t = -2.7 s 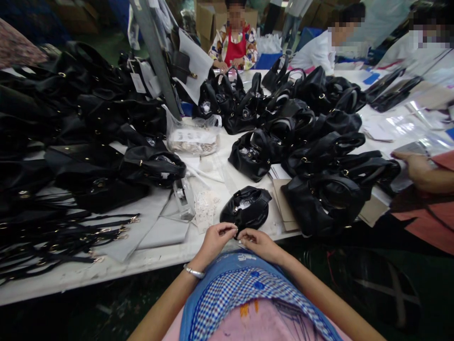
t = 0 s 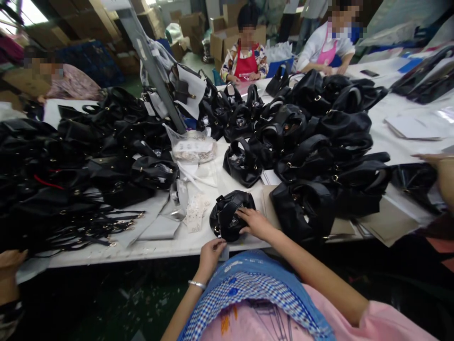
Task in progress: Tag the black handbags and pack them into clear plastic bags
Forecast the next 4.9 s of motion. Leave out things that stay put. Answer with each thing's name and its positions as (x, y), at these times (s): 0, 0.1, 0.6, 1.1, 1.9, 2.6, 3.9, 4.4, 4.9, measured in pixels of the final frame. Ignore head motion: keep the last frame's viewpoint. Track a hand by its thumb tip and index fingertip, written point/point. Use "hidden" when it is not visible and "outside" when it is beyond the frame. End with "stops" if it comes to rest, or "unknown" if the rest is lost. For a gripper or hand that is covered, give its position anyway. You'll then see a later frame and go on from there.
white paper tag: (224, 253) (229, 253) (239, 215) (238, 217) (232, 214) (234, 208) (234, 211) (236, 215) hidden
left hand: (226, 243)/(226, 243) (233, 247)/(233, 246) (233, 215)/(232, 213) (232, 221)/(234, 230) (218, 220)/(217, 213) (233, 222)/(239, 209) (230, 227)/(237, 216) (227, 229)/(238, 219) (225, 227)/(236, 218)
right hand: (242, 230)/(235, 213) (248, 229)/(236, 213) (246, 228)/(240, 218) (244, 221)/(241, 220) (237, 212)/(235, 221) (244, 226)/(241, 213) (242, 230)/(240, 219) (240, 231)/(238, 220) (237, 232)/(241, 217)

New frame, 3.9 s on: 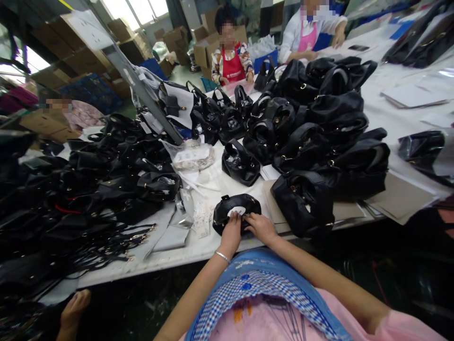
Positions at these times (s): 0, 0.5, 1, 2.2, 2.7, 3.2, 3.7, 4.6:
small black handbag: (236, 212) (232, 214) (233, 213) (237, 217) (234, 218) (234, 220) (233, 221) (228, 226)
white paper tag: (237, 211) (239, 215) hidden hidden (230, 221) (229, 228) (229, 223) (223, 219)
left hand: (235, 228)/(241, 215) (232, 230)/(241, 219) (230, 228)/(239, 218) (226, 233)/(235, 222) (223, 234)/(229, 229) (221, 241)/(226, 239) (222, 239)/(228, 237) (210, 231)/(213, 230)
right hand: (246, 229)/(243, 219) (245, 231)/(242, 220) (242, 232)/(244, 217) (235, 240)/(238, 229) (237, 238)/(234, 231) (231, 241)/(227, 237) (234, 240)/(227, 234) (233, 243)/(228, 230)

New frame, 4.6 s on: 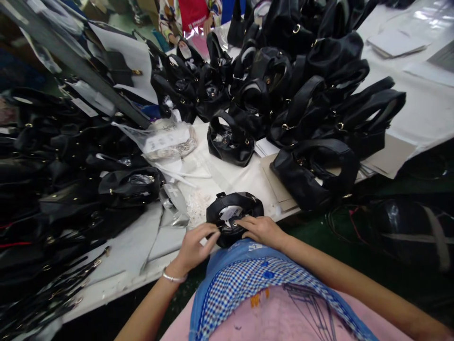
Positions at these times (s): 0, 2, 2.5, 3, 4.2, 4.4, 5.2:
small black handbag: (234, 217) (236, 215) (237, 216) (237, 214) (228, 205) (233, 208) (241, 194)
left hand: (217, 231)/(220, 229) (230, 214)/(225, 200) (229, 217)/(229, 209) (227, 217)/(230, 213) (217, 196)/(221, 192) (226, 192)/(228, 183) (237, 190)/(231, 179)
right hand: (244, 235)/(234, 221) (249, 228)/(241, 216) (242, 221)/(238, 219) (239, 220)/(237, 219) (257, 212)/(253, 207) (258, 205)/(258, 193) (246, 193)/(249, 182)

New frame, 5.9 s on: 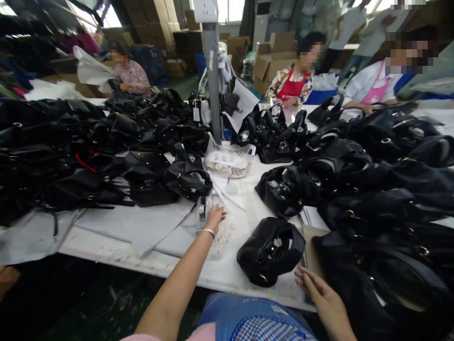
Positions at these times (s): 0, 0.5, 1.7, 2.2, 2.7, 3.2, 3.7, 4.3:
small black handbag: (270, 251) (270, 251) (273, 252) (270, 250) (272, 252) (269, 249) (271, 247) (272, 241)
long white paper strip: (219, 194) hidden (346, 332) (319, 312) (320, 286) (287, 252) (285, 234) (283, 229)
right hand: (302, 273)/(297, 268) (310, 283)/(304, 275) (334, 307)/(327, 315) (299, 264)/(293, 266) (297, 247)/(302, 260) (287, 236)/(284, 228) (286, 252)/(283, 244) (285, 248)/(281, 240)

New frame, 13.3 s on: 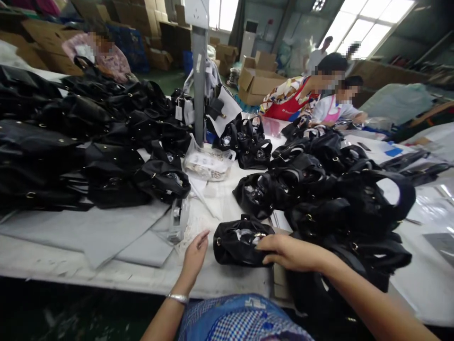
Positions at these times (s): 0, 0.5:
small black handbag: (243, 242) (236, 259)
left hand: (210, 237)/(211, 231) (238, 234)/(239, 233)
right hand: (265, 258)/(261, 261) (260, 266)/(251, 269)

